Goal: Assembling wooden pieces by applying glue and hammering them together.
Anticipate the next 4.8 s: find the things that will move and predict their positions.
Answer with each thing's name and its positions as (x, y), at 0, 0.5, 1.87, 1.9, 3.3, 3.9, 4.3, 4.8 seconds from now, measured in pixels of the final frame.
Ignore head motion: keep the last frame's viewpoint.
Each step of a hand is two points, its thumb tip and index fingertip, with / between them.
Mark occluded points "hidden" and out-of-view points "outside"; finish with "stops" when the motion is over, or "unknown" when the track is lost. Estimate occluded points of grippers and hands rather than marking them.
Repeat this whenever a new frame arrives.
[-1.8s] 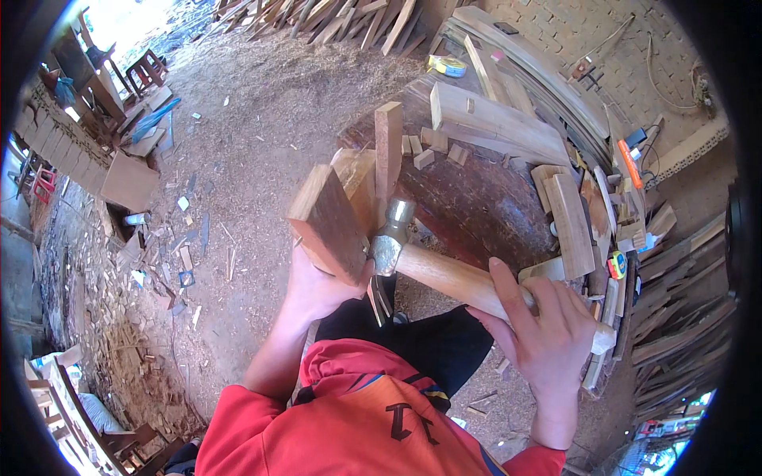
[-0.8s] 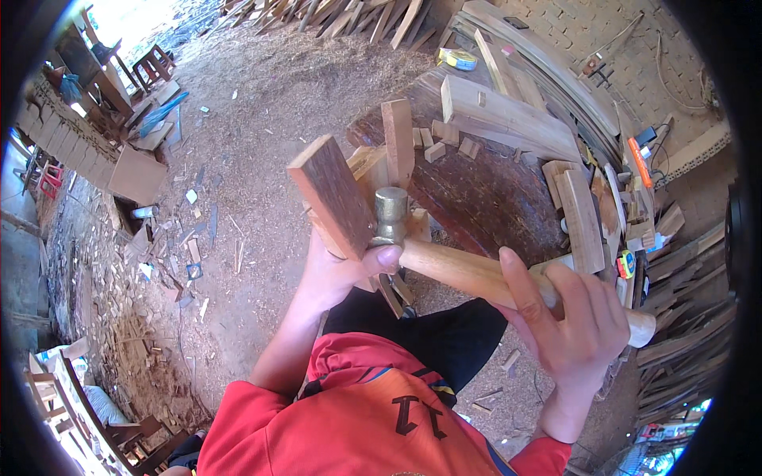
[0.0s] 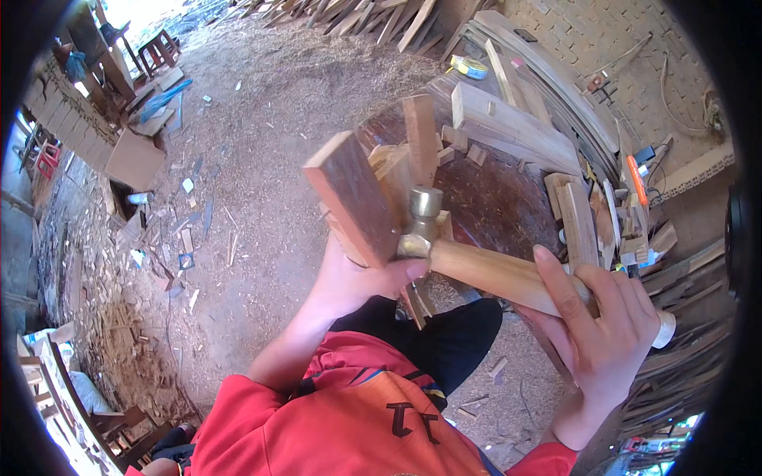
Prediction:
claw hammer with wooden handle: (500, 275) (542, 263) (569, 271) (568, 273) (632, 299) (624, 326) (624, 327) (621, 316)
wooden board assembly with legs: (387, 196) (402, 204) (433, 231) (431, 231) (468, 207) (511, 210) (514, 208) (518, 208)
left hand: (424, 267)/(403, 200) (467, 277)/(451, 223) (486, 316)/(483, 260) (485, 317)/(482, 262) (441, 216)/(444, 190) (501, 188)/(493, 188) (512, 194)/(482, 195) (492, 204)/(482, 189)
right hand: (542, 309)/(545, 255) (569, 293)/(626, 237) (706, 237)/(688, 285) (705, 237)/(687, 284) (724, 290)/(703, 325) (699, 330)/(678, 347) (699, 331)/(679, 349) (707, 319)/(686, 339)

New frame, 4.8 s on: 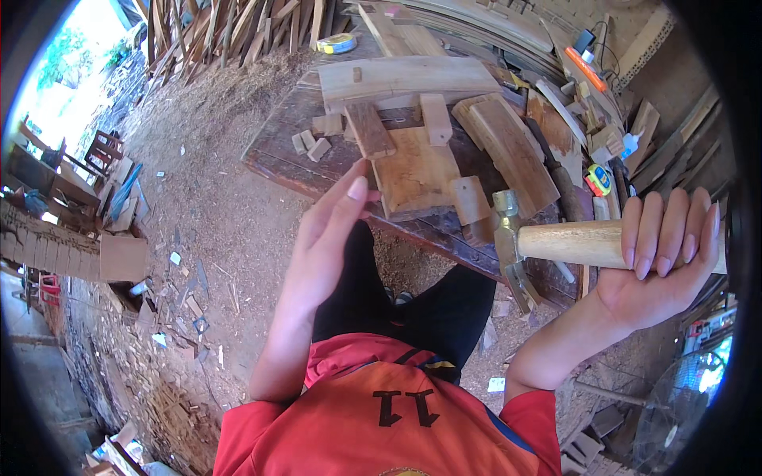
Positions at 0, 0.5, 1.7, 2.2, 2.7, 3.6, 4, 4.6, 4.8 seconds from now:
claw hammer with wooden handle: (586, 244) (565, 217) (630, 203) (577, 77) (575, 131) (568, 165) stops
small metal nail: hidden hidden (516, 295) (483, 288) (475, 291) (502, 310) (503, 307) (518, 299) (521, 300)
left hand: (357, 183)/(366, 165) (419, 245)/(432, 236) (507, 310)/(505, 298) (478, 304)/(476, 294) (471, 297)/(467, 290) (496, 309)/(495, 304) (499, 307)/(499, 301) (514, 310)/(511, 300) (517, 310)/(515, 300)

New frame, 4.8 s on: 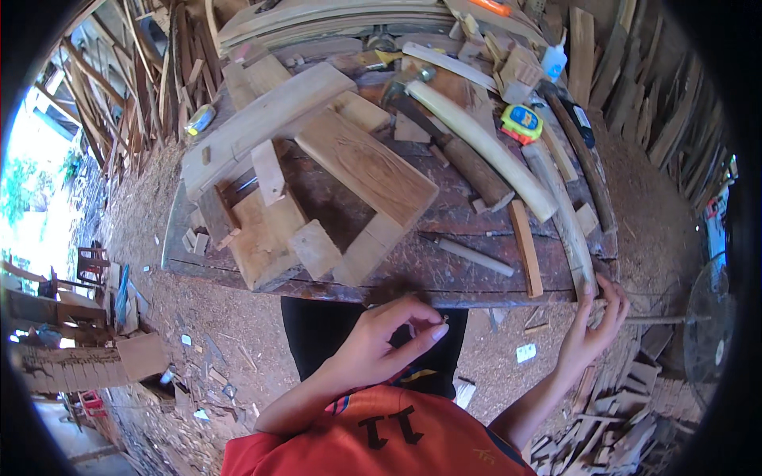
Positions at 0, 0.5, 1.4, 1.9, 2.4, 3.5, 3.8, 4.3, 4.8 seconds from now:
small square wooden block: (586, 219) (586, 219) (586, 210) (587, 208) (593, 201) (265, 339) (264, 338) (260, 337) (277, 344)
small metal nail: (445, 320) (440, 313) (436, 313) (439, 314) hidden (249, 290) (248, 289) (245, 293) (263, 298)
left hand: (441, 333)/(437, 322) (436, 328)/(436, 319) (432, 326)/(434, 317) (433, 329)/(437, 316) (439, 343)/(442, 330) (251, 306)/(260, 294) (251, 306)/(259, 296) (247, 309)/(257, 298) (264, 314)/(271, 303)
right hand: (594, 289)/(603, 280) (602, 258)/(605, 242) (591, 224)/(596, 203) (590, 223)/(594, 202) (596, 216)/(600, 188) (302, 355)/(260, 303) (297, 349)/(273, 315) (295, 347)/(266, 312) (309, 351)/(287, 321)

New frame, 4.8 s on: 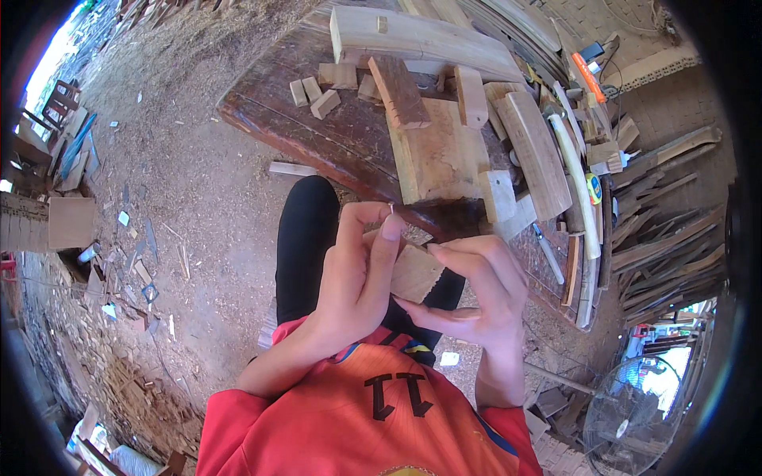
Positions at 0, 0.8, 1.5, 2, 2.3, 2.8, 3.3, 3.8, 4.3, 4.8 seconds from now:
small square wooden block: (416, 273) (419, 299) (541, 265) stops
small metal nail: (392, 208) (394, 224) (498, 289) (545, 284) (546, 250) (541, 247) (539, 251) (542, 250) (541, 247) (536, 242)
left hand: (391, 228)/(390, 218) (395, 239)/(391, 229) (490, 297)/(494, 288) (515, 300)/(529, 286) (519, 272)/(533, 253) (525, 267)/(535, 246) (529, 263)/(535, 248) (533, 260)/(537, 251) (532, 259)/(534, 250) (531, 251)/(527, 244)
right hand: (417, 290)/(447, 249) (428, 326)/(433, 281) (528, 299)/(551, 284) (542, 292)/(555, 284) (548, 263)/(556, 256) (543, 261)/(553, 253) (539, 266)/(551, 256) (555, 268)/(562, 250) (587, 239)/(601, 213) (582, 233)/(597, 213)

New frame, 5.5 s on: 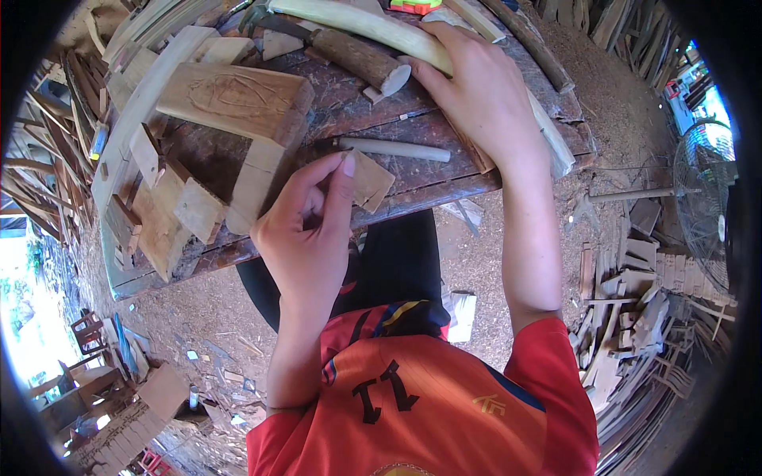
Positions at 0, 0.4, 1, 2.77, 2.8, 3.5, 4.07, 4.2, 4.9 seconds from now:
claw hammer with wooden handle: (351, 19) (396, 8) (486, 72) (489, 140) (483, 143) (444, 157) (483, 144) (447, 158) (477, 149)
small metal nail: (351, 151) (355, 150) (365, 152) (357, 152) (359, 152) (364, 155) (375, 153) (368, 154) hidden
left hand: (349, 170)/(342, 165) (351, 169)/(343, 166) (362, 168)/(354, 158) (357, 170)/(349, 164) (358, 171)/(350, 164) (364, 170)/(357, 160) (371, 171)/(363, 156) (366, 171)/(360, 159) (394, 187)/(354, 148)
right hand: (422, 63)/(430, 26) (422, 45)/(439, 26) (485, 119)/(490, 64) (500, 186)/(509, 135) (498, 189)/(505, 137) (489, 196)/(495, 139) (507, 186)/(521, 117) (492, 197)/(500, 134) (509, 187)/(519, 126)

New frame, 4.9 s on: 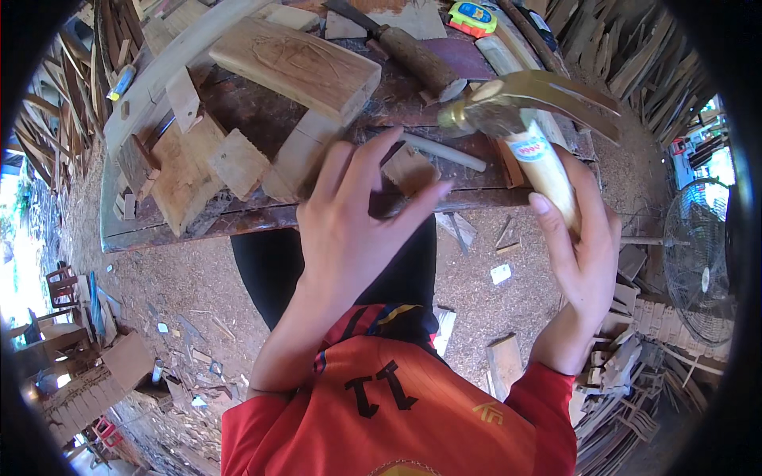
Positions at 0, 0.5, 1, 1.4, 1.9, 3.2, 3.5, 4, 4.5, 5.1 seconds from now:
claw hammer with wooden handle: (536, 158) (600, 170) (666, 187) (652, 192) (659, 185) (546, 160) (487, 175) (560, 171) (561, 162) (610, 182)
small square wooden block: (411, 171) (411, 170) (408, 172) (412, 172) (410, 171) (409, 172) (411, 173) (412, 161) (452, 135) (519, 129)
left hand: (430, 183)/(404, 138) (425, 196)/(392, 158) (424, 194)/(391, 158) (429, 196)/(395, 158) (425, 197)/(394, 160) (424, 198)/(391, 159) (425, 194)/(391, 156) (430, 185)/(392, 147) (460, 160)/(435, 116) (515, 150)/(506, 105)
right hand: (536, 201)/(551, 150) (583, 202)/(599, 156) (639, 224)/(652, 151) (620, 223)/(643, 162) (637, 219)/(650, 159) (546, 201)/(567, 145) (498, 218)/(518, 162) (552, 203)/(578, 154) (553, 195)/(571, 156) (599, 205)/(610, 184)

